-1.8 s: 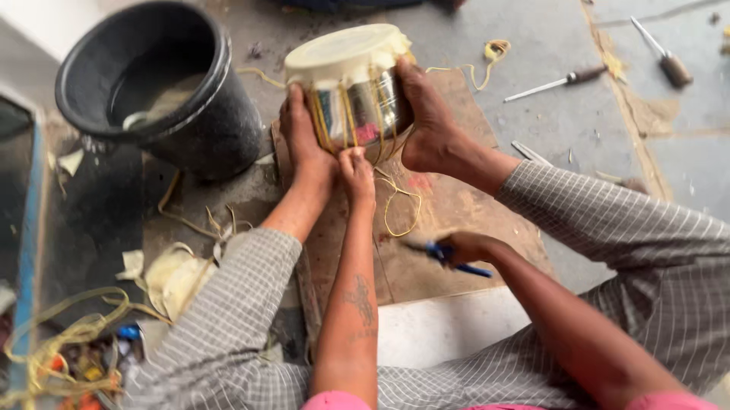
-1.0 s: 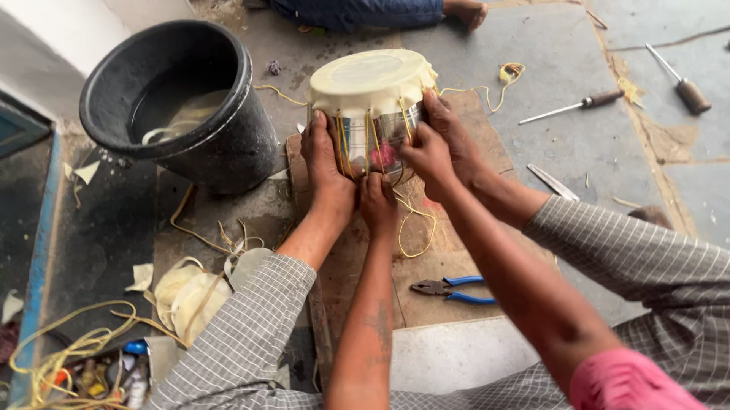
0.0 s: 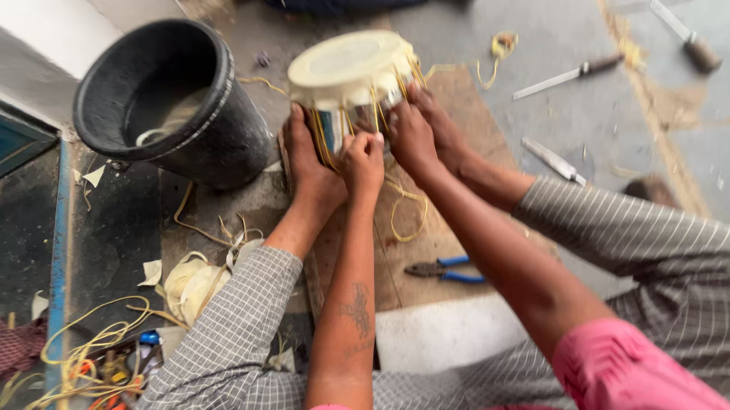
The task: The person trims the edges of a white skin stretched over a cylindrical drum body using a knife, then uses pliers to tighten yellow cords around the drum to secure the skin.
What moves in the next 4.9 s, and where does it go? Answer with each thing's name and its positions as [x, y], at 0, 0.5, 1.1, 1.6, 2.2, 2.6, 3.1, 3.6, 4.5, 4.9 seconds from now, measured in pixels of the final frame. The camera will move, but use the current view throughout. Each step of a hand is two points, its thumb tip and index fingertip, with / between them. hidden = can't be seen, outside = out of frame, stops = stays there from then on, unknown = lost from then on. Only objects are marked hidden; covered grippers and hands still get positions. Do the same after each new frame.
steel drum with white skin: [354, 93] [357, 95] [347, 106] [357, 107] [344, 98] [346, 98] [341, 115] [351, 101] [353, 115] [357, 117]
blue-handled pliers: [441, 270] [441, 270] [440, 273] [416, 204] [370, 115] [363, 112] [419, 256] [430, 275] stops
yellow lacing cord: [394, 184] [397, 188] [391, 194] [389, 200] [377, 199] [374, 200] [372, 200] [386, 194] [389, 179] [398, 203]
left hand: [379, 139]/[374, 145] [375, 132]/[371, 138] [369, 142]/[375, 154] [367, 147]/[375, 154] [301, 115]/[304, 109] [284, 90]/[297, 87] [275, 98]/[296, 101] [297, 99]/[320, 114] [379, 149]/[377, 155] [390, 157]/[382, 165]
right hand: [391, 122]/[395, 110] [377, 142]/[390, 138] [456, 275]/[449, 268] [413, 214]/[409, 192] [382, 136]/[382, 94] [374, 128]/[381, 118] [446, 259]/[428, 256] [395, 134]/[398, 125] [389, 201]/[391, 190] [388, 141]/[392, 140]

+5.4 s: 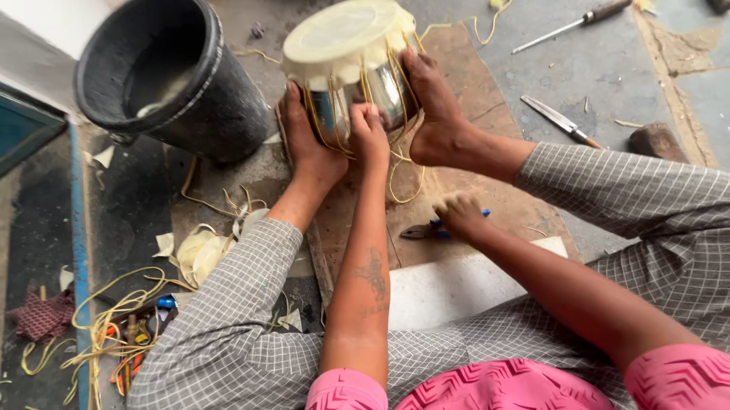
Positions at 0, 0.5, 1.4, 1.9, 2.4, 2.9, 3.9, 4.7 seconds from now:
steel drum with white skin: [351, 71] [367, 86] [351, 73] [348, 71] [339, 78] [357, 76] [350, 78] [347, 77]
blue-handled pliers: [437, 229] [430, 221] [371, 102] [359, 76] [417, 168] [433, 228] stops
yellow lacing cord: [398, 157] [398, 170] [386, 171] [386, 175] [376, 171] [395, 163] [386, 150] [392, 161]
left hand: [370, 103]/[358, 102] [328, 97]/[341, 114] [291, 83]/[319, 96] [281, 59]/[307, 62] [279, 65]/[304, 63] [294, 78]/[313, 76] [324, 112]/[297, 91] [369, 113]/[378, 114]
right hand: [443, 220]/[436, 213] [434, 229]/[430, 223] [398, 122]/[394, 82] [387, 98]/[385, 89] [440, 181]/[433, 176] [397, 125]/[404, 116] [388, 165]/[392, 155] [420, 203]/[409, 182]

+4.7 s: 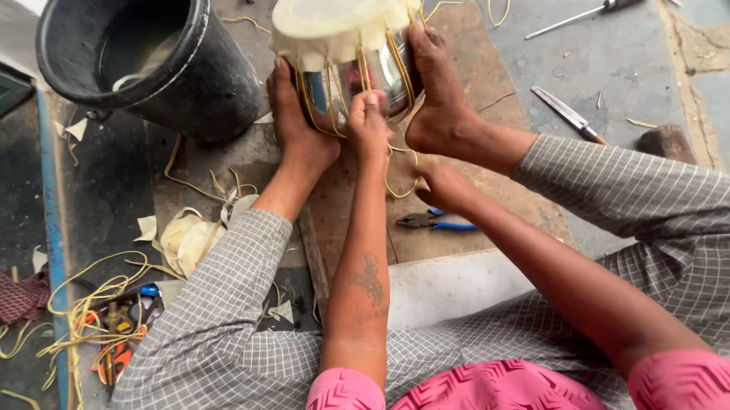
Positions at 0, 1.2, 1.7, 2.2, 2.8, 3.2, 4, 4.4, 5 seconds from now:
blue-handled pliers: [435, 221] [392, 100] [370, 60] [404, 134] [440, 239] stops
yellow lacing cord: [395, 150] [398, 168] [394, 163] [386, 164] [395, 155] [400, 163] [405, 163] [402, 157] [392, 168]
left hand: [372, 97]/[381, 98] [374, 111]/[378, 115] [369, 116]/[374, 118] [340, 99]/[348, 100] [374, 133]/[375, 136] [382, 134]/[381, 137] [395, 107]/[388, 113] [385, 96]/[384, 99] [326, 99]/[335, 104]
right hand: [422, 195]/[412, 173] [400, 131]/[399, 96] [378, 86]/[385, 79] [414, 139]/[406, 131] [409, 83]/[408, 75] [385, 91]/[394, 83] [397, 90]/[401, 85] [396, 148]/[397, 135] [446, 249]/[448, 242]

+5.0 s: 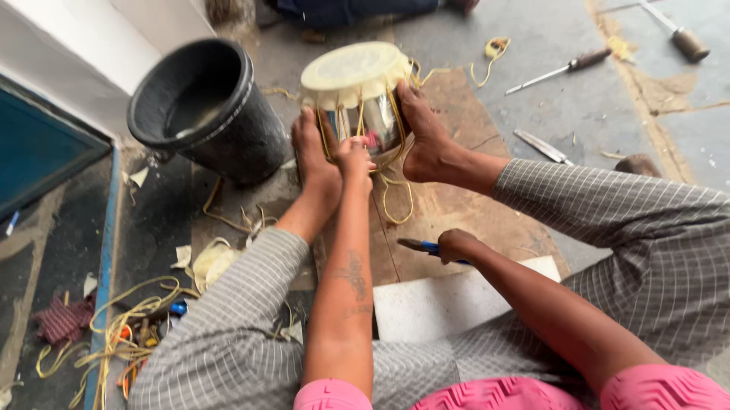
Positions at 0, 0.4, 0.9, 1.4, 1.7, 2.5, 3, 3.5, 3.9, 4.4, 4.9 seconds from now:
steel drum with white skin: [358, 98] [356, 94] [346, 91] [338, 89] [343, 90] [349, 95] [347, 91] [346, 91] [354, 93] stops
blue-handled pliers: [431, 248] [401, 150] [363, 109] [361, 95] [365, 96] [432, 244] stops
yellow lacing cord: [388, 180] [390, 180] [384, 178] [374, 177] [373, 176] [384, 176] [386, 174] [389, 171] [389, 158] [386, 165] [388, 185]
left hand: [332, 122]/[339, 127] [368, 139]/[375, 138] [353, 127]/[363, 127] [296, 82]/[314, 91] [289, 72]/[308, 76] [307, 87]/[329, 98] [303, 91]/[323, 99] [302, 88]/[322, 95] [309, 93]/[328, 100] [384, 144]/[384, 151] [378, 128]/[375, 131]
right hand: [442, 261]/[443, 255] [402, 177]/[403, 155] [374, 127]/[378, 104] [367, 98]/[371, 98] [378, 117]/[388, 118] [409, 157]/[416, 162] [386, 118]/[400, 103] [382, 117]/[395, 103] [387, 161]/[389, 152] [381, 176]/[381, 163] [384, 160]/[385, 150]

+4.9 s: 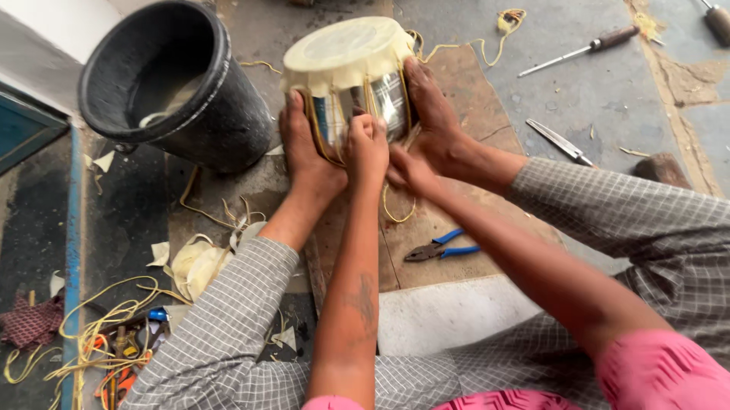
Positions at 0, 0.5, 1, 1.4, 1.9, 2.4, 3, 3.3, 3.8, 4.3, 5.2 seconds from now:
steel drum with white skin: [348, 85] [354, 98] [358, 101] [353, 90] [340, 87] [344, 86] [348, 91] [348, 82] [348, 82] [358, 92] [349, 99]
blue-handled pliers: [439, 248] [442, 254] [430, 203] [394, 123] [383, 100] [385, 90] [442, 253] [442, 244] stops
yellow lacing cord: [390, 184] [393, 184] [385, 192] [393, 190] [373, 190] [344, 137] [380, 184] [391, 175] [386, 170] [398, 163] [397, 184]
left hand: [379, 121]/[376, 125] [370, 138]/[373, 141] [357, 137]/[370, 140] [353, 128]/[341, 123] [333, 122]/[277, 85] [273, 73]/[302, 73] [301, 86]/[298, 72] [278, 78]/[304, 74] [274, 84]/[305, 88] [298, 120]/[287, 98] [287, 115]/[298, 101]
right hand: [386, 157]/[386, 145] [456, 256]/[444, 240] [423, 219]/[419, 204] [395, 150]/[401, 127] [381, 119]/[393, 109] [376, 108]/[386, 117] [393, 180]/[402, 172] [389, 115]/[402, 98] [379, 149]/[388, 142] [397, 192]/[398, 183] [435, 225]/[421, 206]

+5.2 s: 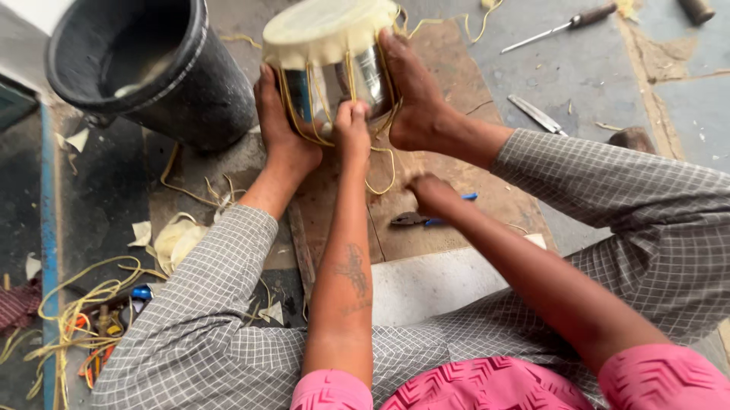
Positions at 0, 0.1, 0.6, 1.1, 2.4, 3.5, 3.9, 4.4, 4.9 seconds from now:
steel drum with white skin: [332, 64] [330, 60] [328, 63] [321, 62] [304, 59] [314, 60] [315, 63] [315, 54] [313, 65]
blue-handled pliers: [425, 219] [427, 211] [414, 199] [364, 107] [366, 121] [416, 213] stops
yellow lacing cord: [380, 149] [374, 149] [374, 155] [367, 153] [352, 151] [361, 141] [359, 148] [363, 140] [365, 138]
left hand: [270, 76]/[281, 65] [307, 97]/[271, 67] [315, 91]/[323, 94] [339, 106]/[338, 106] [247, 52]/[273, 53] [244, 49]/[270, 53] [243, 57]/[266, 59] [258, 64]/[280, 63] [240, 69]/[268, 60]
right hand: [418, 199]/[405, 182] [432, 206]/[423, 194] [413, 214]/[412, 206] [367, 133]/[370, 103] [381, 136]/[379, 131] [356, 89]/[358, 87] [363, 171]/[365, 162] [344, 77]/[355, 67] [397, 186]/[377, 166]

